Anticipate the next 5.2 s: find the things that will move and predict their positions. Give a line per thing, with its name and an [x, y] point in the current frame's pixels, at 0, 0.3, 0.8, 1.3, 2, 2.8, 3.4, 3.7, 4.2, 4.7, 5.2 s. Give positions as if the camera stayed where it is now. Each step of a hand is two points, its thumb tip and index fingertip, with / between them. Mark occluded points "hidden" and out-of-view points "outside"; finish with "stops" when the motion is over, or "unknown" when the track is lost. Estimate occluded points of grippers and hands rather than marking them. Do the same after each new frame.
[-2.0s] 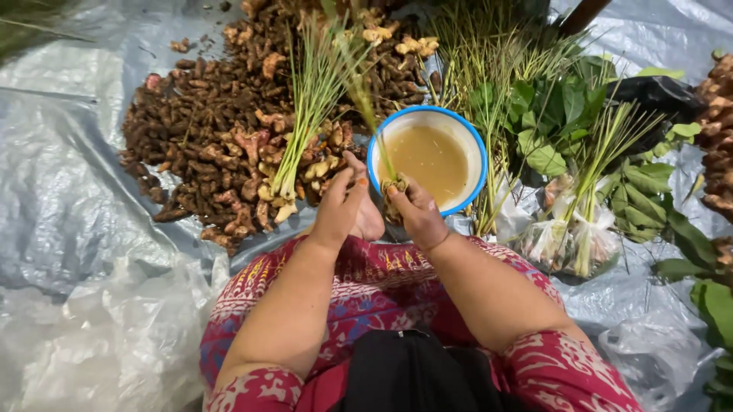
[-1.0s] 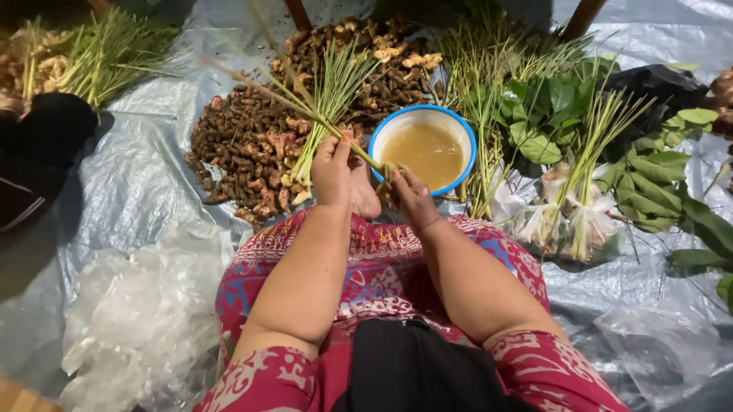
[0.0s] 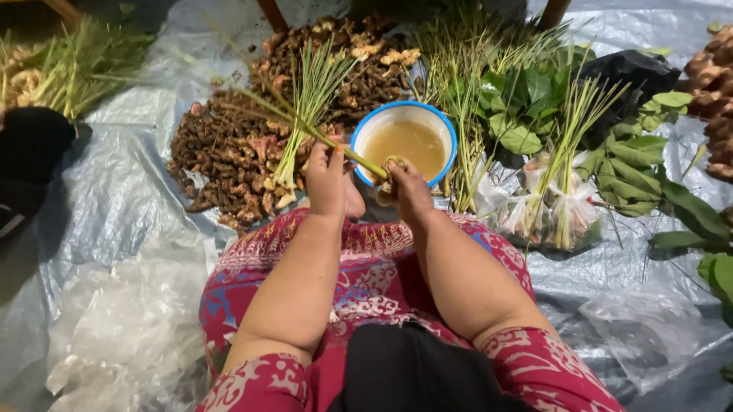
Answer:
lemongrass stalk: [307, 127] [326, 119] [339, 121] [334, 125] [310, 131] [301, 133] [315, 131] [306, 131] [287, 131] [292, 135] [259, 145]
crumpled brown cleaning rag: [391, 174] [380, 176] [378, 177] [386, 177] [372, 185] [485, 138] [401, 160] [361, 190] [373, 173] [363, 195] [371, 158]
left hand: [337, 149]/[339, 139] [350, 153]/[350, 146] [361, 158]/[358, 147] [358, 161]/[359, 151] [337, 159]/[333, 152] [328, 159]/[331, 152] [346, 158]/[347, 158] [332, 156]/[334, 158] [314, 154]/[315, 155] [319, 145]/[324, 153] [299, 156]/[301, 157]
right hand: [386, 162]/[387, 158] [361, 169]/[367, 161] [364, 175]/[366, 175] [368, 174]/[372, 175] [359, 187]/[362, 187] [465, 134]/[470, 141] [389, 148]/[399, 147] [353, 207]/[348, 200] [381, 158]/[372, 153] [350, 209]/[350, 194] [355, 174]/[354, 149]

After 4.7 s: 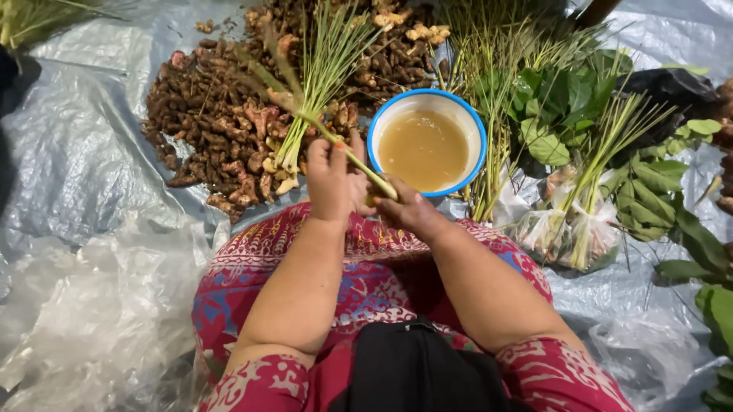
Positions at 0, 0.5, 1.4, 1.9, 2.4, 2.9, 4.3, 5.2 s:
lemongrass stalk: [314, 122] [273, 129] [301, 116] [284, 151] [366, 116] [422, 133] [458, 142] [347, 104]
crumpled brown cleaning rag: [384, 197] [405, 161] [420, 159] [405, 182] [431, 169] [403, 172] [438, 160] [384, 188]
left hand: [349, 141]/[352, 150] [320, 148]/[320, 148] [352, 158]/[352, 157] [371, 169]/[378, 165] [374, 169]/[377, 167] [401, 192]/[402, 191] [396, 216]/[400, 227] [377, 170]/[380, 165]
right hand: [369, 212]/[369, 194] [386, 178]/[385, 148] [418, 157]/[416, 148] [402, 168]/[402, 164] [438, 145]/[439, 126] [394, 171]/[399, 157] [445, 146]/[445, 148] [372, 198]/[371, 190]

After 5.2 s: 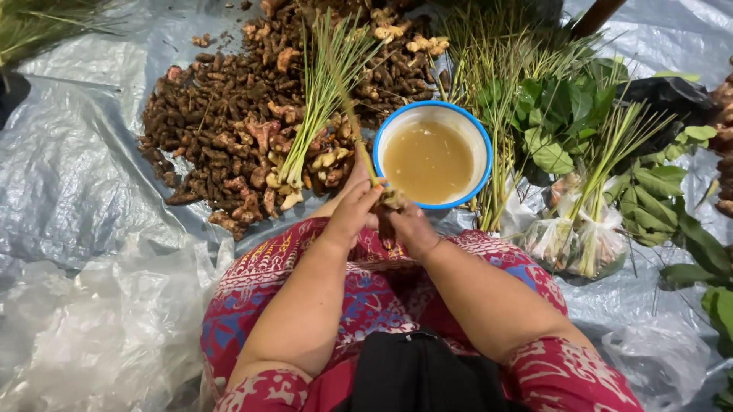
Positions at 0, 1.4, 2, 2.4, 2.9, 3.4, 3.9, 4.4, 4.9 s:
lemongrass stalk: [352, 120] [283, 139] [305, 141] [301, 130] [310, 101] [319, 96] hidden hidden hidden
crumpled brown cleaning rag: [391, 203] [396, 198] [407, 200] [403, 194] [413, 193] [414, 188] stops
left hand: [384, 185]/[386, 179] [356, 173]/[357, 171] [391, 181]/[393, 183] [371, 171]/[378, 170] [324, 159]/[316, 145] [296, 144]/[299, 133] [310, 152]/[302, 151] [298, 157]/[288, 144] [281, 149]/[280, 151]
right hand: [379, 213]/[377, 205] [385, 197]/[384, 197] [404, 195]/[401, 204] [391, 196]/[389, 193] [404, 185]/[404, 190] [408, 182]/[409, 183] [406, 183]/[406, 185] stops

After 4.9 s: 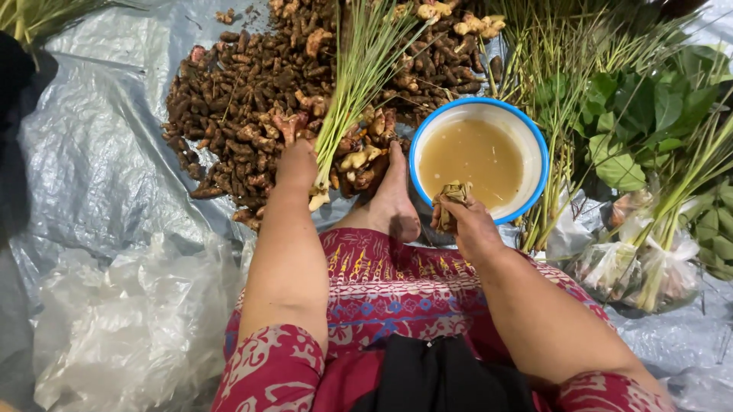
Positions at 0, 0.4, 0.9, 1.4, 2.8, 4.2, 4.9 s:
crumpled brown cleaning rag: [451, 203] [451, 201] [451, 201] [448, 201] [562, 190] [558, 192] [611, 174]
lemongrass stalk: hidden hidden hidden hidden hidden [566, 142] [625, 144]
left hand: [310, 153]/[308, 153] [321, 167]/[315, 167] [301, 178]/[299, 179] [303, 168]/[304, 172] [420, 222]/[423, 216] [427, 226]/[431, 219] [462, 237]/[470, 223]
right hand: [441, 196]/[441, 200] [441, 195]/[442, 199] [442, 195]/[443, 197] [438, 195]/[439, 197] [557, 194]/[563, 199] [560, 192]/[568, 192] [593, 165]/[599, 167]

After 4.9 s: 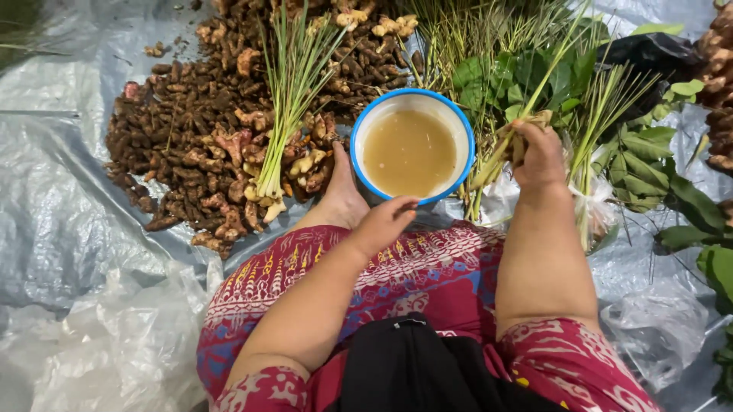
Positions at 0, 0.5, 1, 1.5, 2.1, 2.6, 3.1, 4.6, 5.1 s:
crumpled brown cleaning rag: [527, 129] [482, 182] [479, 196] [428, 221] [488, 191] [545, 177] [485, 196] [412, 227] [467, 197]
lemongrass stalk: [533, 101] [501, 133] [419, 142] [453, 152] [458, 232] [340, 242] [417, 155] [448, 167] [461, 212]
left hand: [414, 212]/[420, 199] [439, 226]/[443, 214] [399, 239]/[409, 226] [414, 243]/[420, 248] [375, 318]/[377, 316] [286, 323]/[303, 309] [386, 275]/[393, 261] [412, 255]/[411, 243] [386, 292]/[393, 280]
right hand: [511, 125]/[517, 125] [468, 166]/[467, 165] [498, 174]/[489, 183] [426, 213]/[420, 199] [499, 174]/[499, 166] [574, 158]/[573, 149] [493, 199]/[482, 167] [414, 222]/[413, 210] [476, 190]/[478, 186]

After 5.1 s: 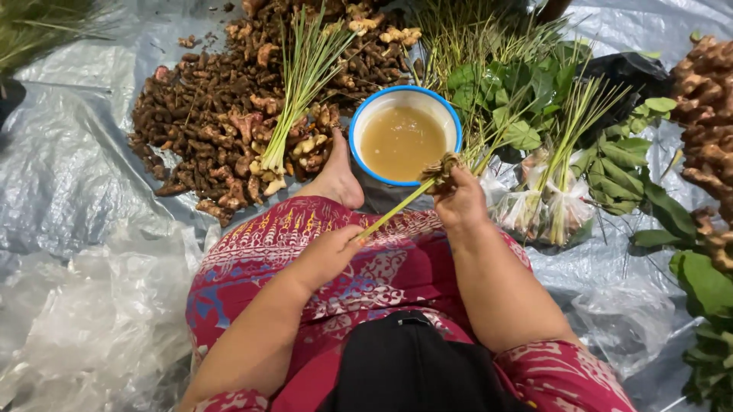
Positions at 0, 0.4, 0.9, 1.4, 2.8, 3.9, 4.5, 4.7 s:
crumpled brown cleaning rag: [444, 172] [512, 158] [385, 191] [375, 201] [378, 212] [375, 214] [385, 206] [389, 205]
lemongrass stalk: [435, 180] [376, 192] [418, 132] [418, 124] [270, 139] [292, 126] [278, 137] [282, 143]
left hand: [360, 242]/[369, 235] [295, 251]/[307, 251] [371, 224]/[380, 222] [375, 224]/[380, 217] [332, 174]/[346, 175] [354, 187]/[357, 181] stops
right hand: [453, 165]/[455, 163] [535, 159]/[526, 150] [388, 183]/[382, 172] [374, 200]/[374, 190] [381, 211]/[373, 203] [371, 218]/[370, 208] [384, 202]/[380, 199] [393, 198]/[388, 191]

